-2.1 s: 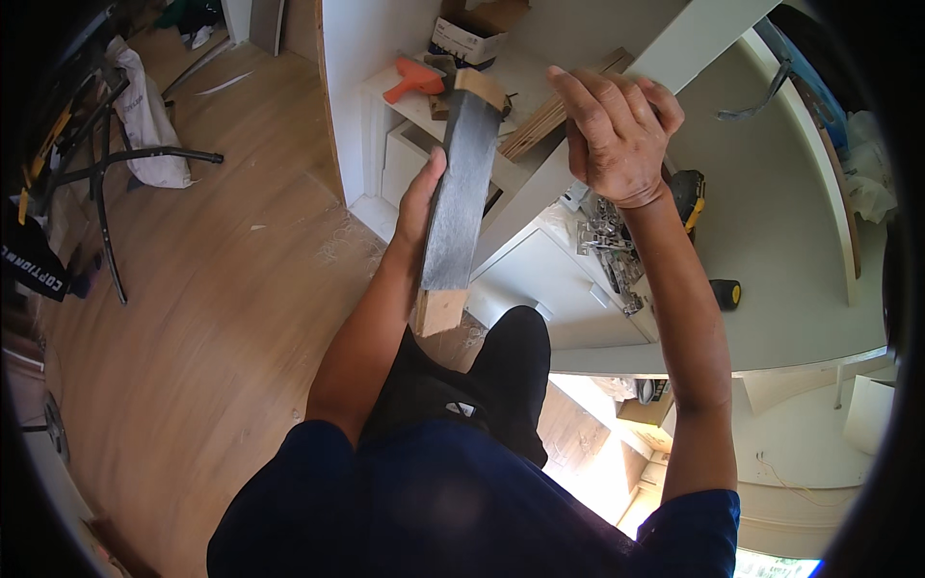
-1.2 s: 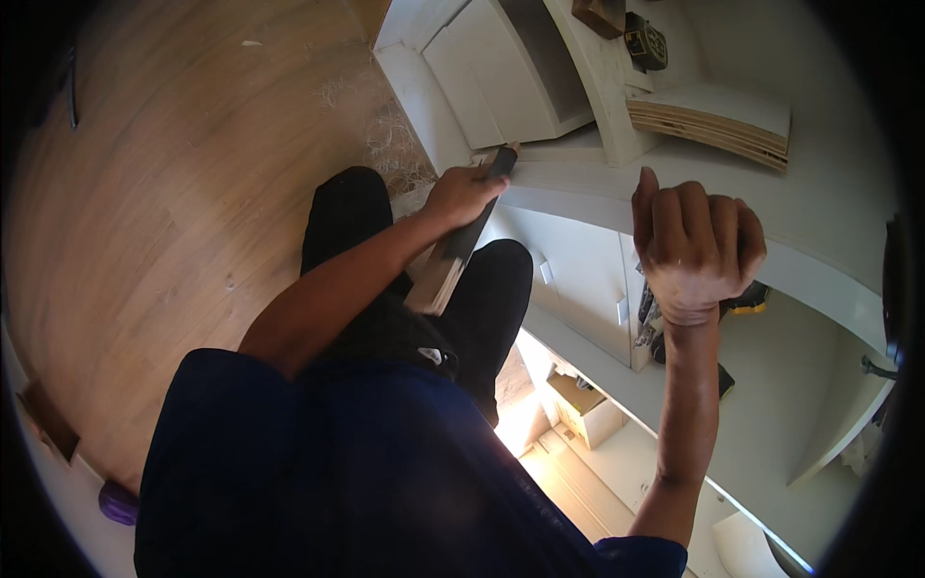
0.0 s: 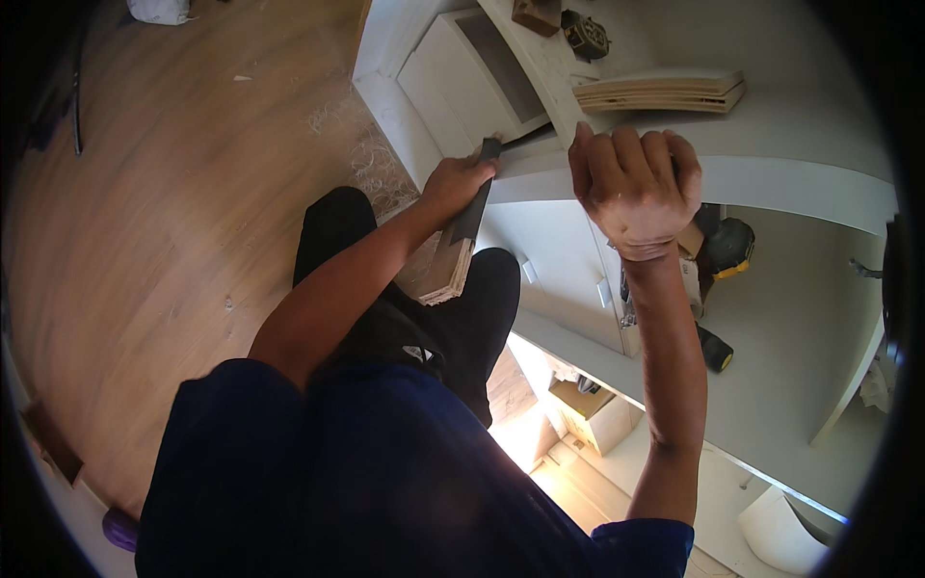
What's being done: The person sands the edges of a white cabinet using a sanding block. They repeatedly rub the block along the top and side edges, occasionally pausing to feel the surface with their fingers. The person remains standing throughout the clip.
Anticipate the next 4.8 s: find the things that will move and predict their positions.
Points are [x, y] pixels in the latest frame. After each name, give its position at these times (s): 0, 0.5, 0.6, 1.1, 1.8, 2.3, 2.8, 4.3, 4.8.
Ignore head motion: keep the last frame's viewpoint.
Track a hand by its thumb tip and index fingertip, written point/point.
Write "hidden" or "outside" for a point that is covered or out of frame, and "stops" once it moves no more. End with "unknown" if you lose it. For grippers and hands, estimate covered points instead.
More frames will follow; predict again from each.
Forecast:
wooden sanding block with gray sandpaper: [464, 224] [450, 235] [435, 256] [453, 271] [456, 246] [472, 277] [483, 273] [465, 235] [451, 262]
left hand: [497, 170]/[489, 186] [474, 175]/[470, 188] [468, 190]/[466, 201] [484, 217]/[470, 219] [493, 187]/[479, 200] [521, 212]/[500, 211] [535, 206]/[518, 217] [506, 179]/[496, 183] [509, 200]/[495, 212]
right hand: [589, 127]/[609, 168] [588, 133]/[607, 174] [594, 140]/[611, 185] [603, 149]/[613, 191] [599, 148]/[616, 192] [594, 139]/[602, 119] [595, 145]/[602, 112] [598, 136]/[599, 108] [599, 141]/[605, 116]

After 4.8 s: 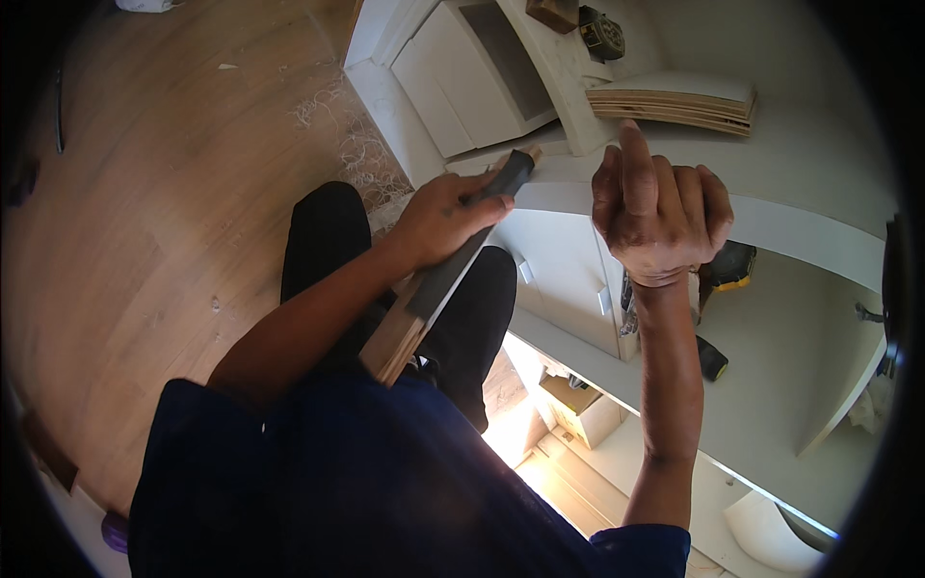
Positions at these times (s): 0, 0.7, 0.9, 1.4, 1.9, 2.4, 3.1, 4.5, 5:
wooden sanding block with gray sandpaper: [449, 264] [291, 221] [288, 223] [294, 216] [426, 242] [418, 244] [560, 188] [563, 187] [484, 217]
left hand: [512, 200]/[496, 209] [307, 143]/[315, 164] [294, 143]/[304, 174] [302, 135]/[310, 159] [438, 193]/[432, 209] [477, 192]/[479, 187] [576, 202]/[585, 146] [576, 184]/[588, 130] [521, 184]/[519, 138]
right hand: [619, 147]/[629, 120] [547, 203]/[551, 170] [473, 212]/[476, 182] [463, 261]/[468, 248] [570, 229]/[579, 223] [564, 237]/[577, 226] [756, 245]/[788, 242] [846, 217]/[883, 248] unknown

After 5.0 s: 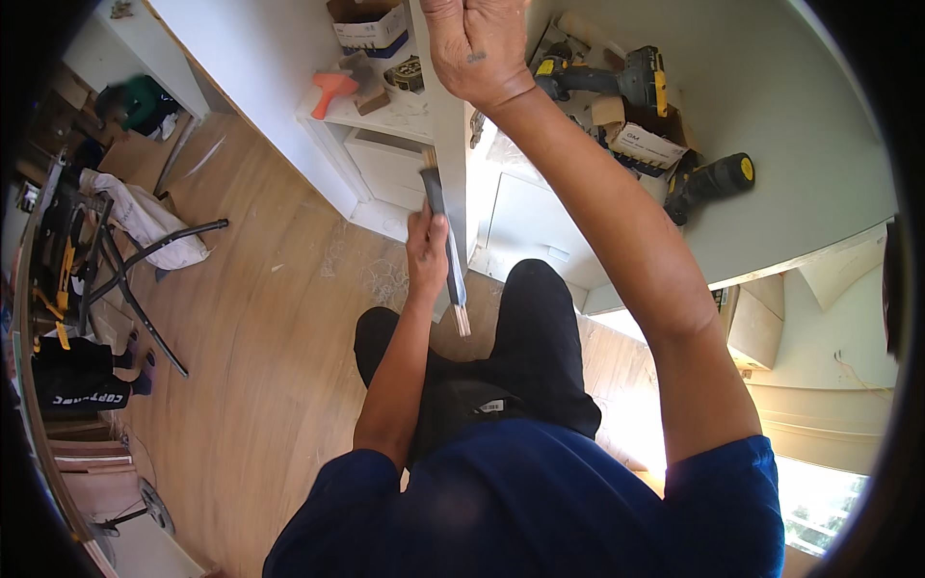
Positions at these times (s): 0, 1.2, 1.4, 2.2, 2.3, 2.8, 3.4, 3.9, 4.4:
wooden sanding block with gray sandpaper: [447, 241] [438, 224] [427, 167] [439, 190] [451, 157] [439, 215] [443, 186] [443, 138] [439, 168]
left hand: [440, 204]/[430, 180] [434, 200]/[429, 180] [426, 157]/[429, 140] [440, 175]/[433, 156] [438, 158]/[430, 135] [439, 207]/[434, 185] [442, 185]/[440, 167] [436, 162]/[431, 134] [447, 190]/[440, 173]

